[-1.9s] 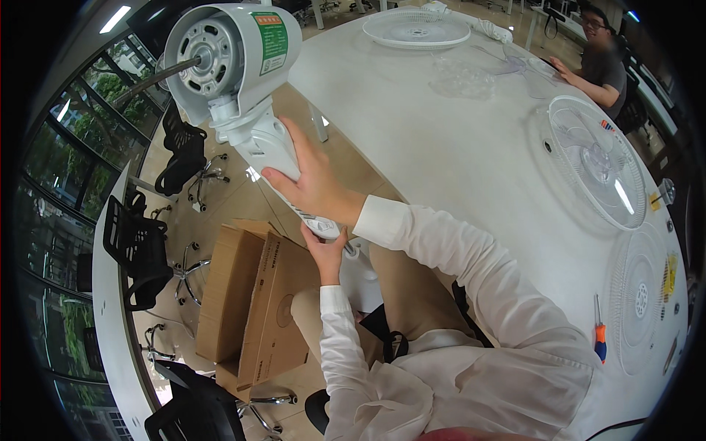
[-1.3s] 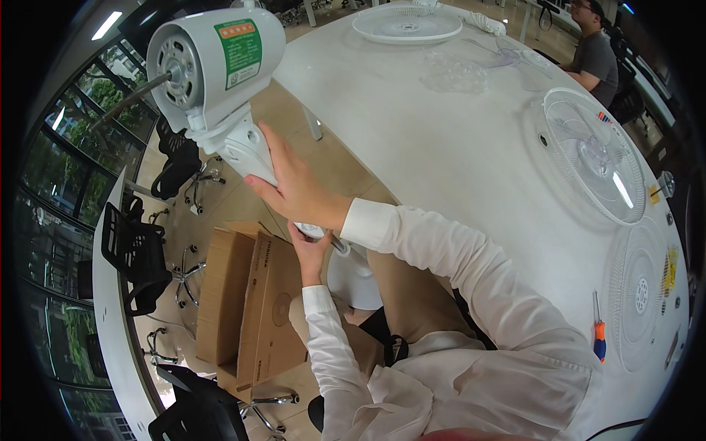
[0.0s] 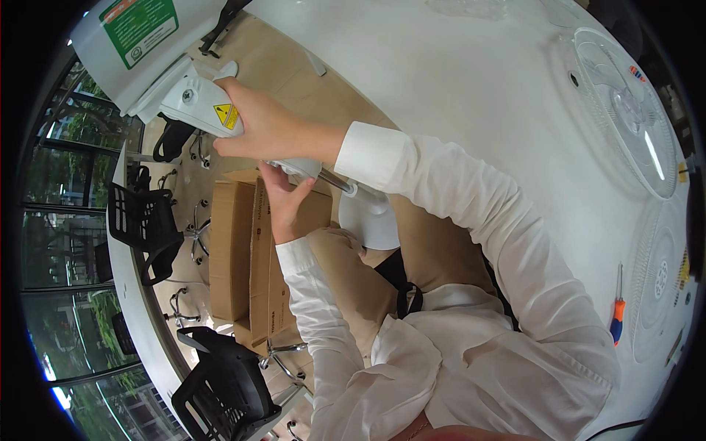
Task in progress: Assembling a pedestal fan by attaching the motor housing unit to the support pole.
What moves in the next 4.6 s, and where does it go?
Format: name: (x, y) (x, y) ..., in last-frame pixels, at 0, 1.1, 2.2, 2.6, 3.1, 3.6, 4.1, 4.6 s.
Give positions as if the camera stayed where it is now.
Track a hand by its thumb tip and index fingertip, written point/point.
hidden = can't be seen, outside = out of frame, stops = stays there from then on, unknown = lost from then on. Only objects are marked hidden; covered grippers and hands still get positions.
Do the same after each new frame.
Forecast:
white fan motor housing unit: (171, 75) (178, 74) (188, 79) (187, 81) (183, 82) (184, 79) (177, 91) (182, 83)
left hand: (312, 175)/(270, 145) (287, 137)/(235, 126) (287, 141)/(234, 133) (284, 142)/(231, 135) (281, 142)/(230, 133) (281, 135)/(229, 130) (276, 138)/(223, 140) (277, 133)/(222, 133)
right hand: (215, 147)/(213, 94) (222, 149)/(217, 93) (319, 151)/(316, 160) (317, 152)/(313, 159) (317, 150)/(311, 159) stops

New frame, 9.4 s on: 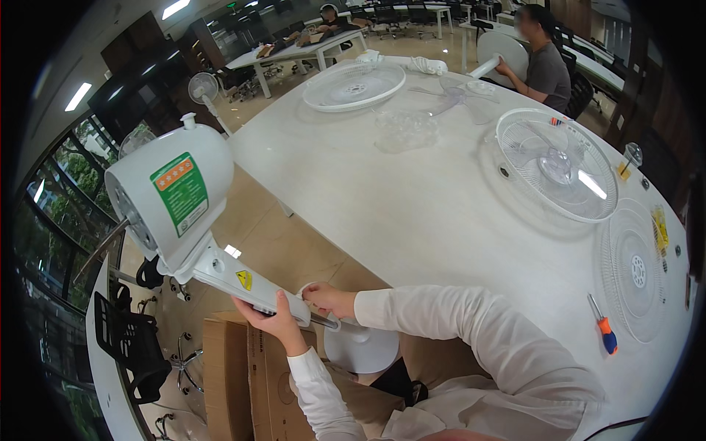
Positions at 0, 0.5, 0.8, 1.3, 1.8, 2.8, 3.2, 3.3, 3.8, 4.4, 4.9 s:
white fan motor housing unit: (190, 235) (181, 240) (186, 238) (202, 229) (195, 231) (171, 235) (165, 241) (165, 240) (158, 240) (167, 239) (169, 238)

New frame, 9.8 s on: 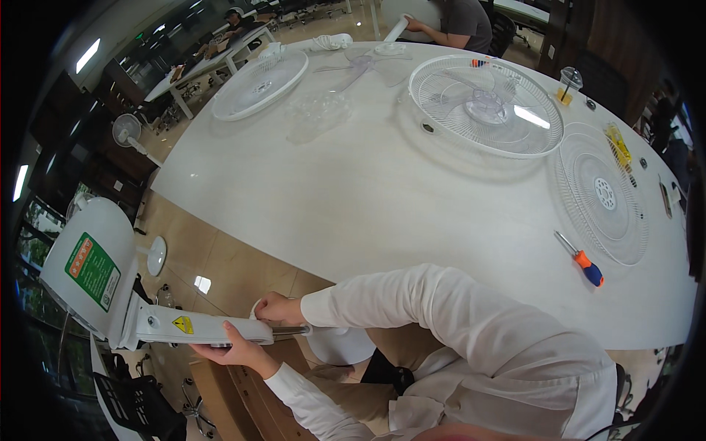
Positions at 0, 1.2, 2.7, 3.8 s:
white fan motor housing unit: (116, 304) (120, 311) (143, 284) (113, 330)
left hand: (222, 325)/(188, 338) (224, 326)/(190, 341) (233, 319)/(196, 311) (219, 336)/(190, 326)
right hand: (258, 318)/(258, 321) (256, 315)/(254, 319) (184, 302)/(176, 294) (262, 320)/(252, 310)

